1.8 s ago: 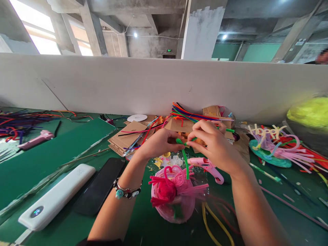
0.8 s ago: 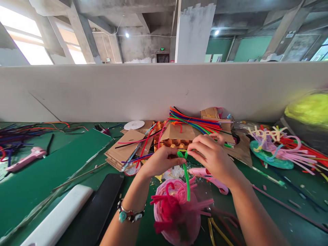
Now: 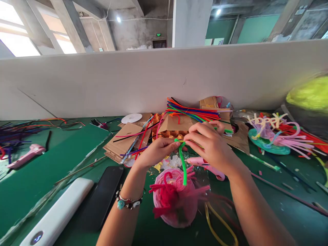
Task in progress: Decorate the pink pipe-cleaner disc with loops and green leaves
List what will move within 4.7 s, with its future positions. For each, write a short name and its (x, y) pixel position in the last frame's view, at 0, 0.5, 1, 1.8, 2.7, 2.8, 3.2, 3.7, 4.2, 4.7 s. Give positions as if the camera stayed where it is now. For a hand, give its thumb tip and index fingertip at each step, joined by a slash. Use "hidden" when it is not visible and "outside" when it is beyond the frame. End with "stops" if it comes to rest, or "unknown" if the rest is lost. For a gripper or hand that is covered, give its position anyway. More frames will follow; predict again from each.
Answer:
green pipe cleaner: (181, 146) (176, 136) (179, 139) (184, 136) (185, 137) (186, 139) (185, 139) (188, 145) (190, 147) (190, 149)
left hand: (181, 144)/(175, 156) (181, 139)/(178, 140) (181, 138)/(180, 142) (182, 138)/(183, 140) (187, 143)/(187, 151) (186, 139)/(188, 146) (193, 143)/(188, 138) (193, 144)/(187, 141) (196, 147)/(187, 145) (193, 148)/(184, 146)
right hand: (187, 140)/(186, 143) (193, 133)/(193, 137) (190, 138)/(183, 139) (186, 137)/(186, 142) (188, 138)/(187, 143) (188, 138)/(188, 143) (189, 140)/(189, 144) (191, 141)/(195, 144) (194, 144)/(194, 146) (192, 144)/(194, 148)

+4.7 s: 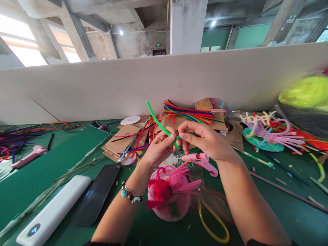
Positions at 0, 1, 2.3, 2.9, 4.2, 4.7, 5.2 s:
green pipe cleaner: (177, 139) (173, 131) (170, 131) (174, 131) (168, 134) (171, 129) (172, 127)
left hand: (178, 137)/(173, 138) (171, 124)/(177, 130) (175, 135)/(172, 144) (175, 135)/(173, 141) (171, 130)/(170, 133) (174, 137)/(171, 130) (173, 132)/(170, 128)
right hand: (179, 135)/(180, 139) (179, 133)/(177, 135) (180, 135)/(175, 136) (181, 129)/(177, 128) (173, 136)/(170, 139) (174, 132)/(173, 134) (176, 131)/(170, 132)

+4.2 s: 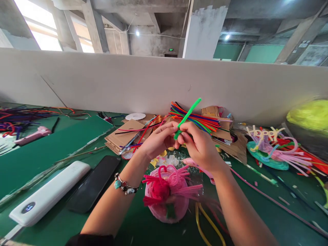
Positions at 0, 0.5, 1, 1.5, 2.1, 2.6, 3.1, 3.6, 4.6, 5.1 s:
green pipe cleaner: (178, 132) (181, 128) (182, 126) (182, 126) (181, 130) (184, 130) (179, 124) (179, 124) (179, 127) (177, 123)
left hand: (182, 128)/(179, 131) (184, 136)/(181, 128) (183, 131)/(180, 127) (181, 128)/(179, 131) (180, 133)/(181, 140) (181, 133)/(182, 140) (179, 127)/(180, 136) (179, 127)/(179, 137) (179, 130)/(179, 131) (180, 125)/(177, 128)
right hand: (182, 134)/(179, 137) (185, 131)/(182, 133) (186, 130)/(179, 130) (185, 129)/(183, 130) (184, 130)/(177, 129) (186, 128)/(184, 133) (185, 127)/(181, 126) stops

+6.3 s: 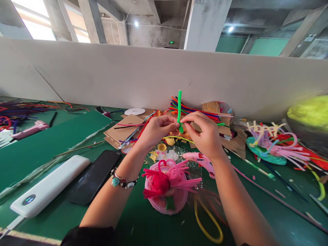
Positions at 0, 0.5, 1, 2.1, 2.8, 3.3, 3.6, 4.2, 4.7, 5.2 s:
left hand: (180, 125)/(179, 126) (179, 123)/(177, 124) (180, 122)/(177, 122) (179, 125)/(179, 124) (175, 127)/(177, 129) (175, 126)/(175, 127) (176, 127)/(175, 132) (180, 123)/(176, 132) (172, 129)/(174, 126) (182, 129)/(182, 128)
right hand: (186, 124)/(180, 125) (180, 128)/(176, 122) (181, 125)/(178, 115) (179, 122)/(180, 125) (177, 127)/(179, 131) (180, 127)/(180, 130) (179, 128)/(179, 130) (180, 127)/(177, 129) (182, 124)/(181, 127) (184, 125)/(182, 125)

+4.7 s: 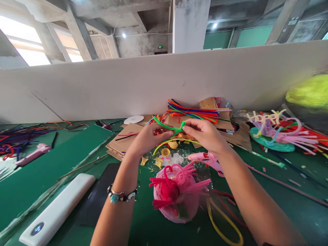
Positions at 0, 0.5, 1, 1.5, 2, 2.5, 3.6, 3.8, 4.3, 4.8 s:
green pipe cleaner: (179, 129) (180, 129) (175, 120) (177, 128) (171, 123) (168, 125) (174, 131) (175, 131) (177, 134) (176, 134)
left hand: (172, 133)/(173, 130) (181, 133)/(182, 132) (175, 123)/(174, 125) (159, 127)/(175, 130) (177, 126)/(176, 127) (174, 127)/(175, 125) (176, 128)/(172, 138) (177, 130)/(173, 139) (179, 134)/(176, 138) (177, 136)/(176, 140)
right hand: (181, 128)/(181, 130) (183, 128)/(181, 129) (175, 131)/(173, 130) (181, 131)/(179, 137) (179, 128)/(175, 131) (180, 128)/(175, 132) (179, 131)/(176, 133) (179, 130)/(175, 132) (179, 131)/(177, 133) (181, 130)/(178, 130)

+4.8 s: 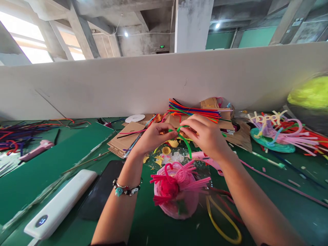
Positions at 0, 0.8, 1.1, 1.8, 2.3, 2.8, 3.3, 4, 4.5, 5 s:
green pipe cleaner: (178, 132) (181, 122) (180, 121) (179, 123) stops
left hand: (178, 134)/(177, 138) (183, 128)/(184, 130) (181, 126)/(180, 128) (180, 124)/(177, 125) (179, 124)/(176, 127) (178, 123)/(175, 126) (174, 122)/(175, 122) (174, 126)/(176, 122) (172, 127)/(177, 124) (171, 127)/(176, 125)
right hand: (182, 128)/(180, 128) (185, 123)/(180, 124) (186, 122)/(178, 119) (187, 122)/(183, 124) (183, 123)/(180, 126) (183, 124)/(177, 127) (180, 127)/(176, 126) (184, 125)/(177, 124) stops

